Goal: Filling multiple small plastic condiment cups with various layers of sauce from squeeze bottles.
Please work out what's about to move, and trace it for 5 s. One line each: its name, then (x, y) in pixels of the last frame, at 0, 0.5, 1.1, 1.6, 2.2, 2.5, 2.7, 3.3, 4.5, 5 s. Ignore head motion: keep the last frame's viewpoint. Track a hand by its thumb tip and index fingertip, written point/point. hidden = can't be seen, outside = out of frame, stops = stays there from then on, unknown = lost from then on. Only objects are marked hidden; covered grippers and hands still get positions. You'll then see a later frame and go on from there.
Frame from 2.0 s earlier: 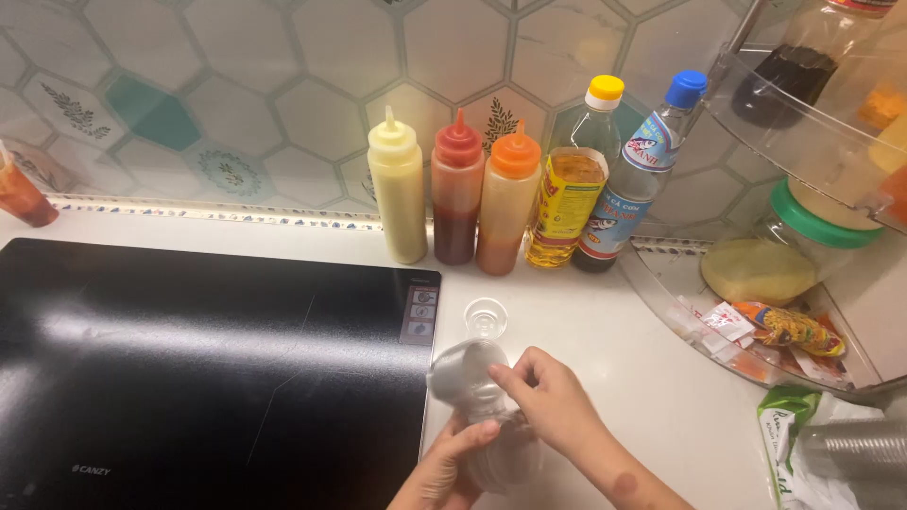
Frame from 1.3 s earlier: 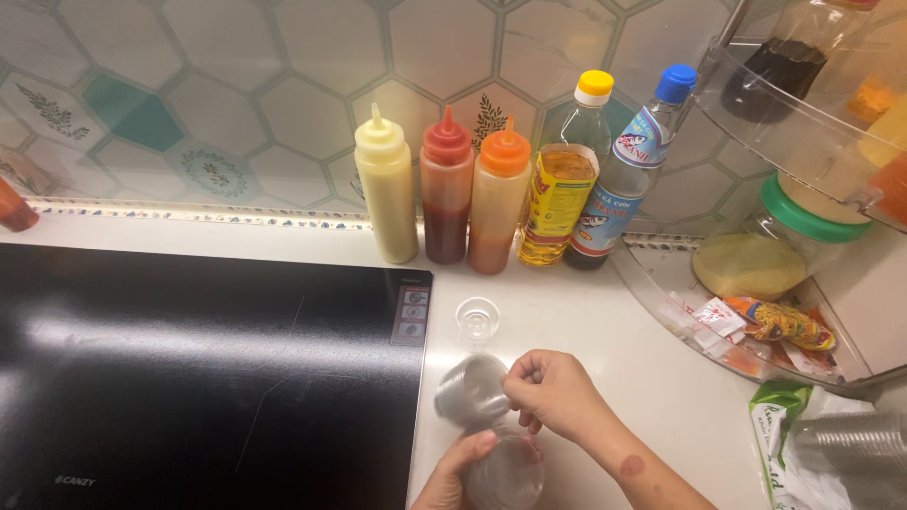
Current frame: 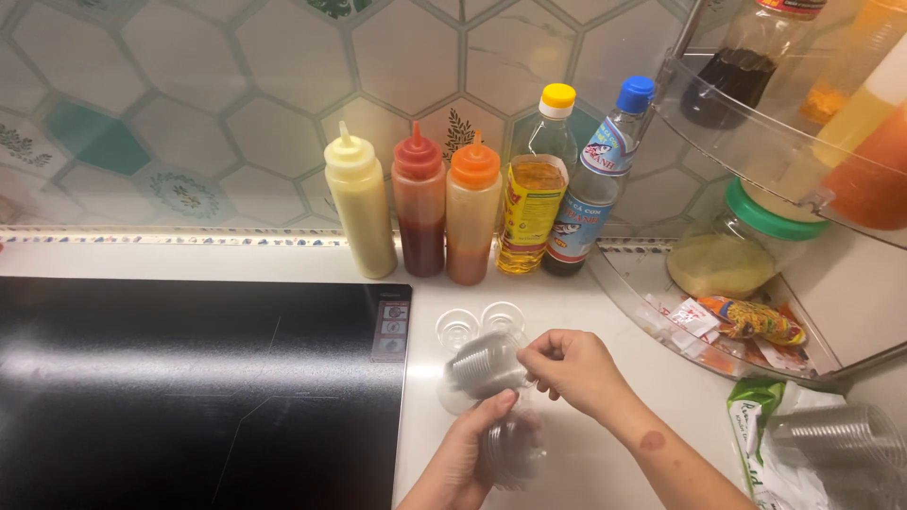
stack of clear lidded cups: (493, 397) (462, 392) (513, 400) (516, 398) (494, 398) (507, 412) (484, 430) (309, 427) (389, 406) (474, 433)
clear plastic condiment cup: (503, 358) (557, 322) (547, 319) stops
clear plastic condiment cup: hidden hidden (523, 370) (542, 365) (596, 313) stops
clear plastic condiment cup: hidden hidden hidden hidden hidden (523, 382) (507, 404) (446, 428) (435, 430) (435, 430)
left hand: (507, 393)/(526, 396) (473, 387)/(482, 393) (528, 401)/(548, 421) (533, 403)/(545, 405) (508, 394)/(521, 403) (524, 413)/(537, 429) (499, 434)/(512, 453) (324, 421)/(338, 426) (400, 409)/(418, 422) (484, 444)/(498, 458)
right hand: (521, 353)/(527, 365) (567, 313)/(570, 314) (536, 368)/(547, 383) (571, 348)/(561, 359) (602, 310)/(620, 301) (530, 374)/(533, 357) (513, 383)/(514, 375) (458, 426)/(476, 406) (528, 415)/(525, 411) (531, 399)/(530, 386)

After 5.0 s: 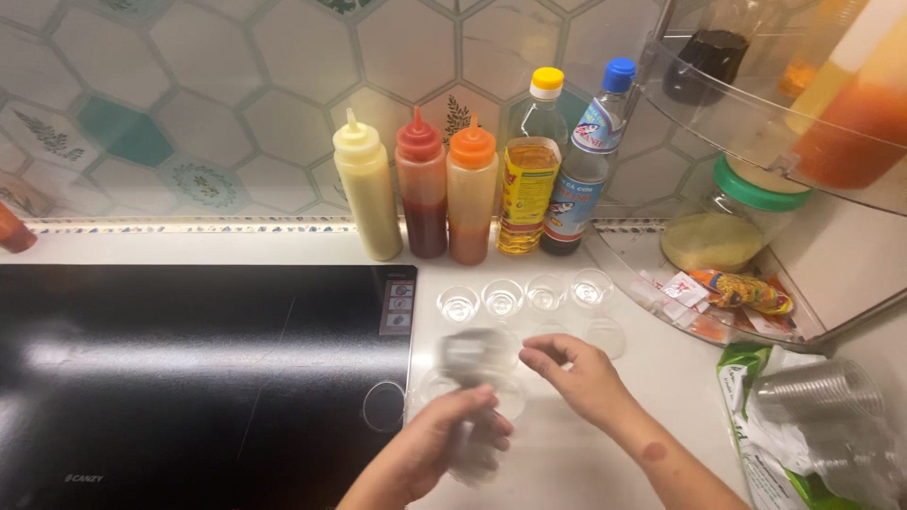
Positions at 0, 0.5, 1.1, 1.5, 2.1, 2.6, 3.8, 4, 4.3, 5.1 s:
stack of clear lidded cups: (475, 382) (499, 379) (476, 369) (544, 379) (487, 355) (569, 372) (565, 365) (604, 387) (614, 416) (597, 456)
clear plastic condiment cup: hidden (548, 360) (553, 387) stops
clear plastic condiment cup: hidden hidden hidden (566, 357) (604, 379) (616, 394) stops
clear plastic condiment cup: hidden hidden hidden hidden hidden (582, 351) (650, 331) stops
clear plastic condiment cup: hidden hidden hidden hidden hidden hidden hidden (622, 368) (644, 402) (662, 417)
left hand: (483, 389)/(497, 407) (513, 378)/(522, 402) (489, 362)/(501, 385) (559, 373)/(564, 409) (500, 344)/(512, 374) (590, 381)/(592, 402) (581, 381)/(586, 393) (620, 402)/(626, 415) (624, 431)/(629, 450) (612, 466)/(612, 495)
right hand: (527, 357)/(527, 347) (568, 344)/(552, 336) (552, 365)/(561, 341) (574, 344)/(568, 340) (607, 368)/(609, 367) (600, 347)/(596, 341) (641, 319)/(649, 304) (631, 355)/(631, 347) (656, 382)/(645, 374) (646, 428)/(641, 395)

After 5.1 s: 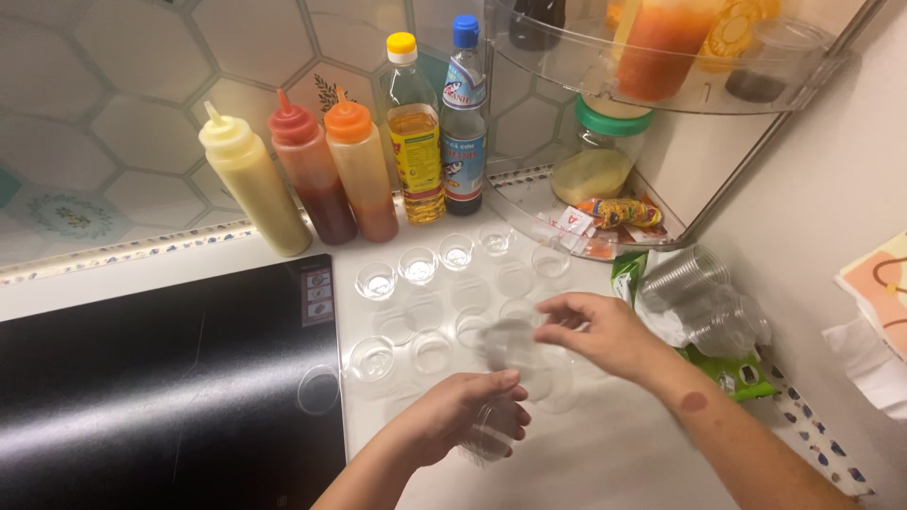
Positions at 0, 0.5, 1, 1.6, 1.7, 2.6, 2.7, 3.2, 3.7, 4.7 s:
stack of clear lidded cups: (502, 368) (426, 387) (377, 368) (479, 407) (478, 400) (540, 306) (566, 307) (715, 260) hidden hidden
orange sauce squeeze bottle: (363, 173) (363, 173) (363, 173) (363, 173) (363, 173) (363, 173) (363, 173) (363, 173) (363, 173) (349, 131)
clear plastic condiment cup: (526, 346) (478, 389) (439, 443) hidden hidden (526, 439) (526, 439) hidden hidden hidden
clear plastic condiment cup: hidden hidden hidden (504, 393) (511, 400) (578, 410) (578, 410) hidden hidden hidden
left hand: (510, 371)/(522, 399) (426, 391)/(438, 415) (380, 370)/(401, 394) (493, 400)/(494, 444) (482, 398)/(478, 437) (564, 337)/(568, 346) (594, 339)/(604, 337) (701, 342)/(658, 307) (494, 275)/(472, 249) (360, 141)/(317, 80)
right hand: (541, 335)/(537, 311) (493, 366)/(492, 360) (451, 425)/(468, 407) (520, 377)/(521, 371) (527, 380)/(522, 372) (582, 340)/(560, 324) (590, 336)/(579, 312) (738, 267)/(757, 245) (710, 264)/(727, 227) (474, 235)/(461, 238)

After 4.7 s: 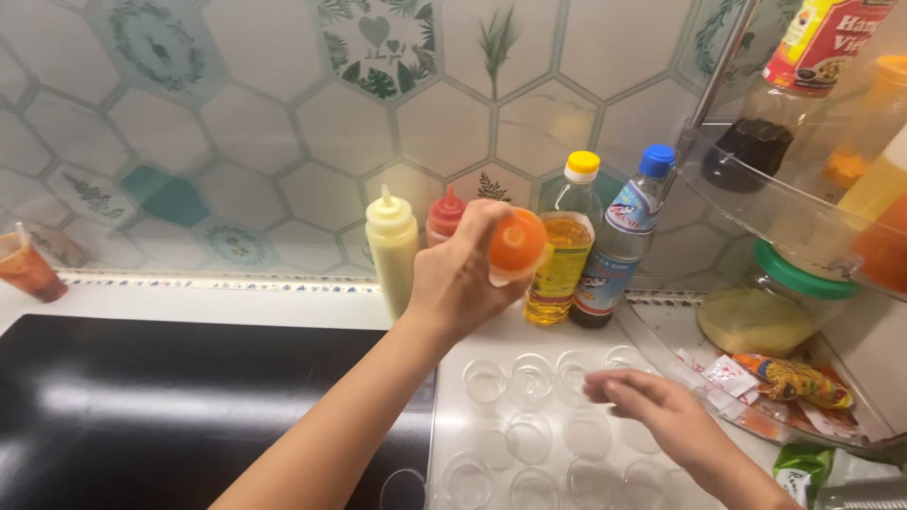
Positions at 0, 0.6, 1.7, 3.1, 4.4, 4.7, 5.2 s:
orange sauce squeeze bottle: (510, 252) (565, 301) (497, 287) (567, 286) (509, 307) (510, 308) (518, 297)
left hand: (526, 273)/(502, 211) (434, 351)/(444, 308) (505, 365)/(489, 308) (458, 354)/(464, 339) (500, 362)/(493, 310) (503, 362)/(497, 312) (506, 348)/(498, 299)
right hand: (617, 387)/(596, 381) (561, 314)/(553, 276) (474, 322)/(478, 272) (539, 304)/(559, 243) (490, 324)/(497, 283) (494, 321)/(499, 280) (498, 313)/(504, 271)

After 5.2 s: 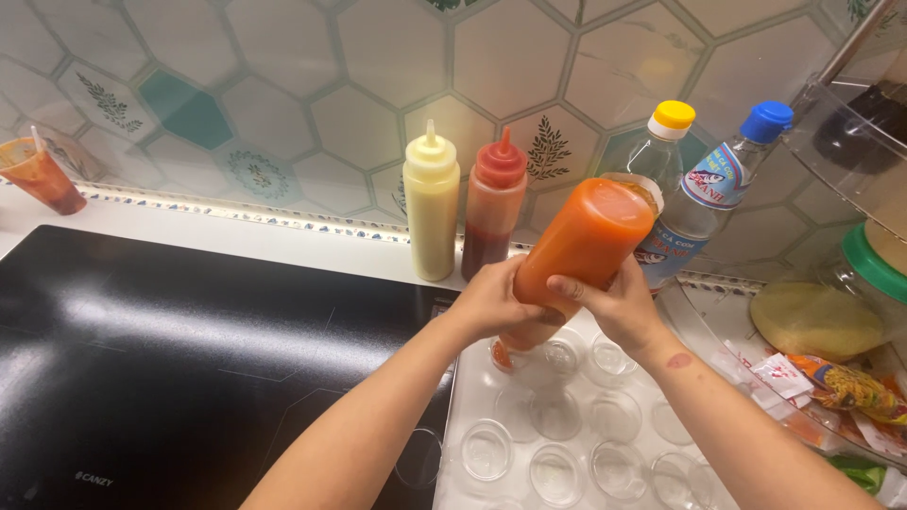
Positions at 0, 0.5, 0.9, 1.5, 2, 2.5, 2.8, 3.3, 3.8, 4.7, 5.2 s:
orange sauce squeeze bottle: (575, 265) (589, 263) (643, 252) (650, 284) (650, 289) (654, 285) (666, 273) (738, 254) (728, 288) stops
left hand: (557, 320)/(550, 265) (577, 323)/(561, 268) (619, 326)/(600, 257) (631, 344)/(618, 284) (637, 347)/(625, 282) (634, 337)/(626, 275) (647, 337)/(633, 272) (703, 329)/(684, 256) (692, 343)/(672, 288) (688, 332)/(671, 282) (697, 336)/(681, 283)
right hand: (556, 282)/(566, 235) (579, 272)/(588, 229) (629, 277)/(644, 202) (640, 302)/(657, 247) (643, 304)/(661, 245) (649, 300)/(668, 243) (659, 295)/(678, 238) (724, 281)/(735, 226) (711, 306)/(729, 261) (711, 302)/(728, 255) (720, 300)/(743, 246)

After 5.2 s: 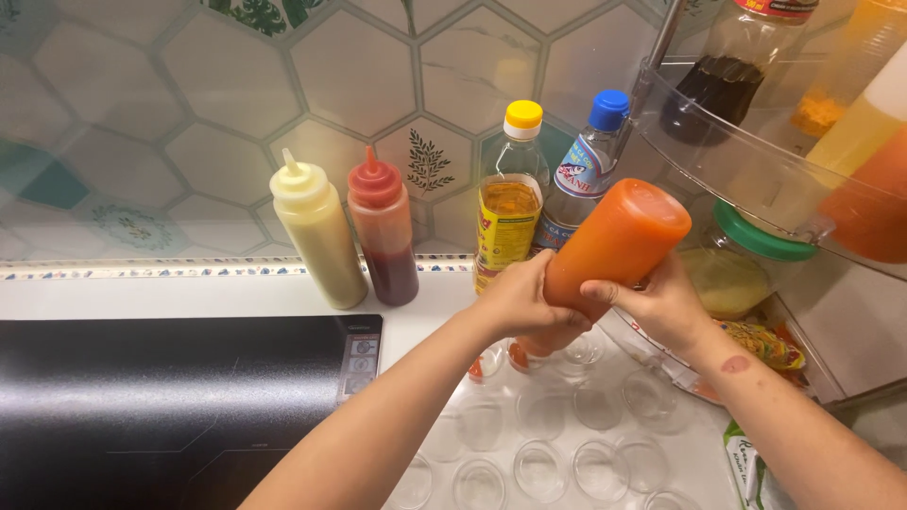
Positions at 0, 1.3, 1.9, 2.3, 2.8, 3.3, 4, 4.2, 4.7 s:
orange sauce squeeze bottle: (601, 266) (650, 272) (646, 271) (639, 268) (655, 265) (767, 272) (768, 339) stops
left hand: (582, 324)/(566, 272) (630, 325)/(614, 275) (629, 322)/(621, 265) (622, 322)/(612, 265) (636, 322)/(625, 262) (721, 354)/(712, 264) (718, 390)/(710, 329) (715, 396)/(708, 335) (722, 401)/(708, 339)
right hand: (590, 287)/(607, 231) (638, 292)/(650, 243) (634, 292)/(645, 242) (625, 288)/(634, 240) (634, 293)/(651, 241) (727, 326)/(749, 274) (746, 366)/(764, 328) (743, 367)/(755, 332) (742, 370)/(755, 335)

